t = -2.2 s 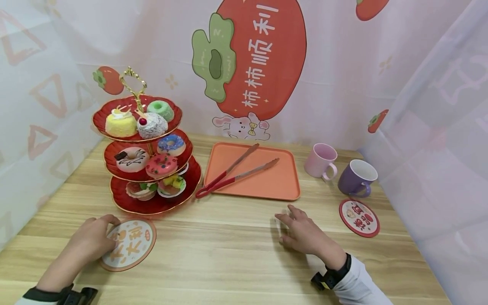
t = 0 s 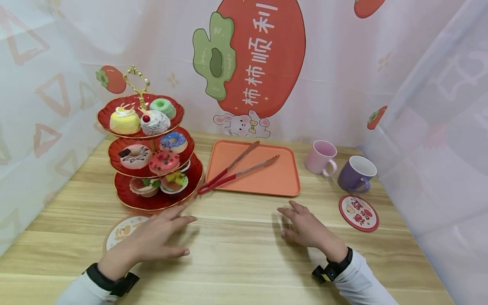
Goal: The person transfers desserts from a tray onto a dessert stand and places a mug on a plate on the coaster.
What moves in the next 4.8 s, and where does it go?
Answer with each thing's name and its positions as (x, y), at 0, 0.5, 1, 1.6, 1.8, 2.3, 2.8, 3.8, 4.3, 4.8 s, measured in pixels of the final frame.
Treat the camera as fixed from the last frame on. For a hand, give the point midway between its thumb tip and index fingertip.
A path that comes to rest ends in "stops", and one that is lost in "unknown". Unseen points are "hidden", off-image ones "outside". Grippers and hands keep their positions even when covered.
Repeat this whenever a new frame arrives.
pink mug: (321, 158) (321, 158) (321, 158) (321, 158) (321, 158) (321, 157) (320, 157) (318, 158) (315, 159) (298, 164)
left hand: (188, 237) (195, 237) (199, 238) (198, 237) (198, 237) (202, 238) (203, 239) (202, 237) (202, 234) (203, 232)

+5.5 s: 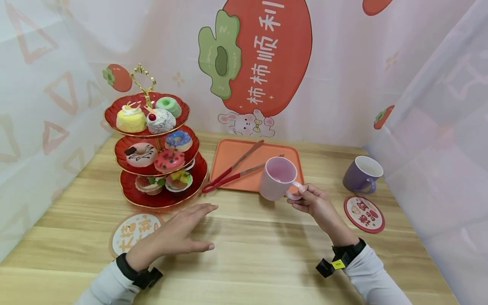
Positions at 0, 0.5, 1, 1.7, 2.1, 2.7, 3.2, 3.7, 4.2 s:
pink mug: (278, 178) (258, 192) (243, 207) (235, 214) (232, 211) (215, 210) (194, 211) (176, 216) (153, 221)
left hand: (212, 227) (218, 218) (228, 208) (229, 211) (224, 209) (206, 208) (185, 209) (165, 215) (142, 222)
right hand: (294, 192) (276, 205) (264, 217) (257, 221) (253, 219) (255, 215) (264, 223) (267, 221) (268, 220)

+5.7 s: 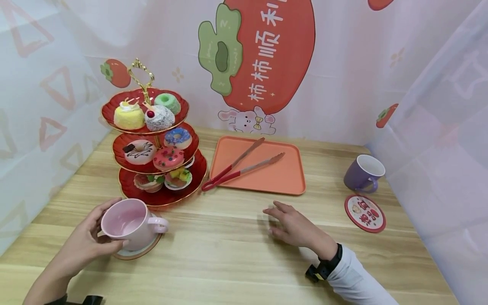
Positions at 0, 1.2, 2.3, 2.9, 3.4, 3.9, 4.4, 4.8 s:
left hand: (118, 222) (166, 204) (219, 205) (231, 213) (232, 214) stops
right hand: (263, 222) (264, 222) (263, 218) (264, 216) (282, 210) (316, 205) (344, 213) unknown

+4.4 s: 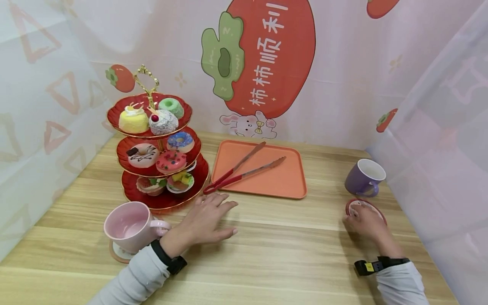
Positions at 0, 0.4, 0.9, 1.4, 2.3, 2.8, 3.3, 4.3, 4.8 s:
red-rimmed coaster: (366, 208) (366, 213) (365, 217) (367, 216) (357, 214) (328, 205) (299, 207) (258, 221) (253, 222)

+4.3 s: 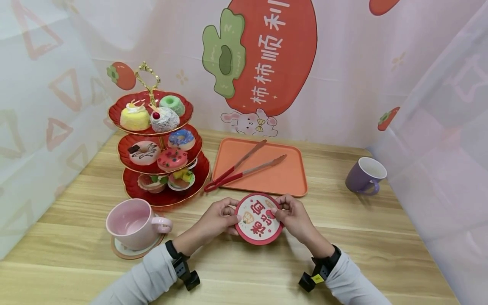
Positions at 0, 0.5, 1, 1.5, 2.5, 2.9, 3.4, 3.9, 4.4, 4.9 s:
red-rimmed coaster: (258, 219) (254, 219) (235, 220) (223, 218) stops
left hand: (239, 213) (234, 212) (216, 211) (205, 210) (200, 214) (202, 216) (206, 217) (215, 224) (221, 237) (221, 237)
right hand: (269, 209) (266, 210) (288, 202) (325, 193) (370, 191) (371, 187) stops

